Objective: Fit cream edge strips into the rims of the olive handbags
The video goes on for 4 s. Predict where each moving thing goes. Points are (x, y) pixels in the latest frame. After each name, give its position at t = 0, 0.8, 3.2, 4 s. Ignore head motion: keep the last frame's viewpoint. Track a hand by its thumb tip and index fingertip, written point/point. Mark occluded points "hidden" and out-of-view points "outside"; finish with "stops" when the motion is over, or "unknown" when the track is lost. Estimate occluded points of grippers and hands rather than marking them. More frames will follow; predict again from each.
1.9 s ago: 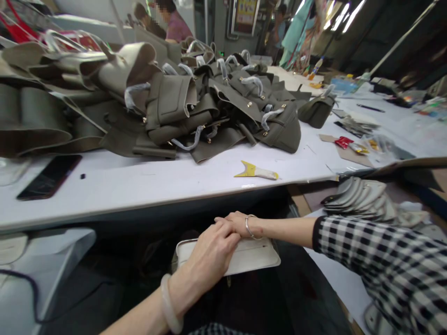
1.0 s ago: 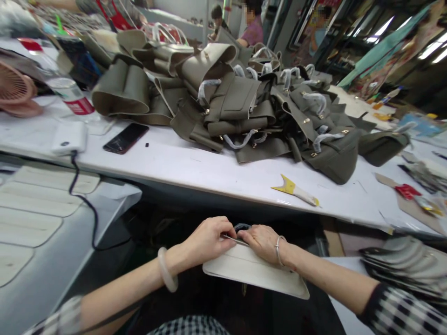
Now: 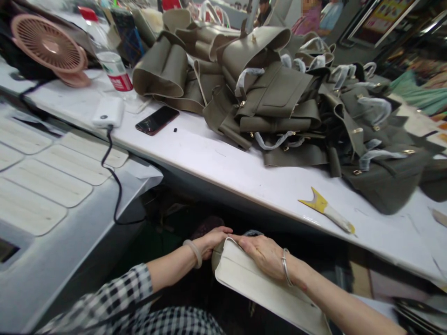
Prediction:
cream insert strip: (269, 290) (273, 289) (257, 266) (255, 264)
olive handbag body: (257, 309) (261, 256) (261, 258) (258, 254)
right hand: (239, 240)/(227, 237) (271, 261)/(256, 247) unknown

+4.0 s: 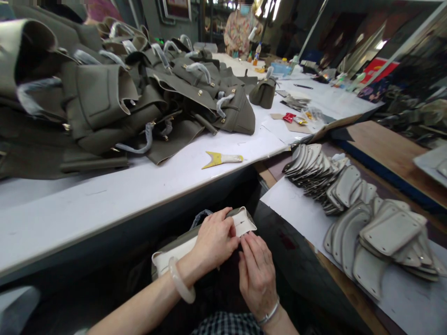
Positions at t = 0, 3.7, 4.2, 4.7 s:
cream insert strip: (190, 248) (202, 248) (204, 243) (231, 231)
olive handbag body: (187, 238) (209, 260) (196, 233) (216, 226)
left hand: (234, 238)/(233, 237) (276, 199)/(267, 234) (273, 208)/(252, 234) (270, 217)/(258, 244)

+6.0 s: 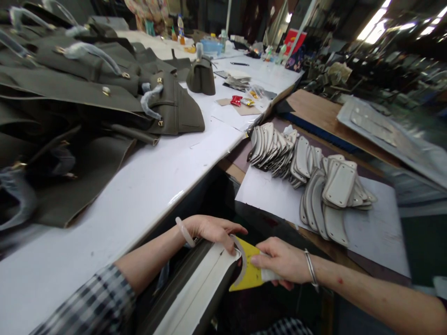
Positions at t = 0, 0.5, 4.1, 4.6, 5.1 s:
cream insert strip: (199, 290) (199, 289) (195, 308) (195, 304) (201, 291)
olive handbag body: (183, 284) (183, 281) (213, 315) (213, 311) (219, 297)
yellow notched scraper: (255, 268) (250, 270) hidden (233, 224) (228, 222)
left hand: (237, 259)/(248, 233) (237, 257)/(247, 231) (214, 244)/(219, 245) (213, 242)/(202, 219) (213, 240)/(213, 221)

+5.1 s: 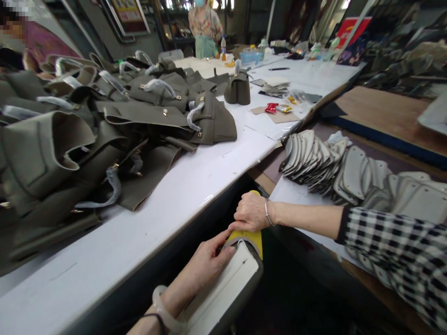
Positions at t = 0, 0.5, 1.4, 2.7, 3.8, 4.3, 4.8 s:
cream insert strip: (220, 293) (222, 295) (212, 322) (206, 312) hidden hidden (193, 331)
olive handbag body: (236, 305) (236, 307) (228, 334) outside hidden hidden outside
yellow notched scraper: (251, 233) (252, 237) hidden (224, 250) (139, 331) (143, 334) outside
left hand: (235, 248)/(237, 229) (236, 248)/(242, 242) (237, 252)/(247, 254) (140, 315)/(166, 308) unknown

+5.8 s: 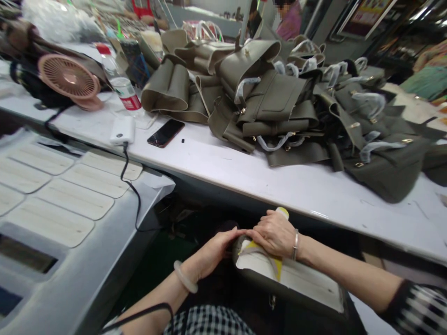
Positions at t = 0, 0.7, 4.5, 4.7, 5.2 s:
cream insert strip: (292, 277) (289, 274) (320, 281) (302, 281) (301, 276)
olive handbag body: (283, 296) (282, 292) (316, 296) (320, 312) (297, 295)
yellow notched scraper: (269, 249) (248, 225) (263, 285) (282, 310) (346, 211)
left hand: (235, 224)/(251, 235) (246, 238)/(252, 234) (296, 251)/(289, 215) (247, 209)/(256, 207) (246, 269)/(246, 231)
right hand: (245, 234)/(258, 241) (240, 231)/(239, 225) (254, 267)/(236, 273) (281, 286)/(259, 279) (338, 213)/(342, 212)

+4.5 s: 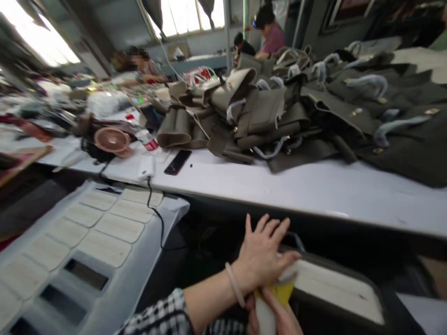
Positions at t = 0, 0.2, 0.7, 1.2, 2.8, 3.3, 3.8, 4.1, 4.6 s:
cream insert strip: (328, 290) (309, 291) (309, 286) (310, 281) hidden (319, 287) stops
olive handbag body: (325, 307) (332, 326) (306, 307) (306, 299) hidden (287, 298) stops
yellow notched scraper: (274, 300) (293, 325) (370, 209) (349, 194) (365, 202) stops
olive studded base panel: hidden hidden hidden hidden hidden outside hidden outside (313, 297)
left hand: (302, 258)/(291, 221) (247, 220)/(259, 217) (254, 282)/(253, 243) (252, 273)/(252, 243) unknown
right hand: (258, 277)/(245, 287) (282, 295)/(267, 292) (357, 213)/(365, 210) (340, 194)/(352, 183) (438, 295)/(429, 282) outside unknown

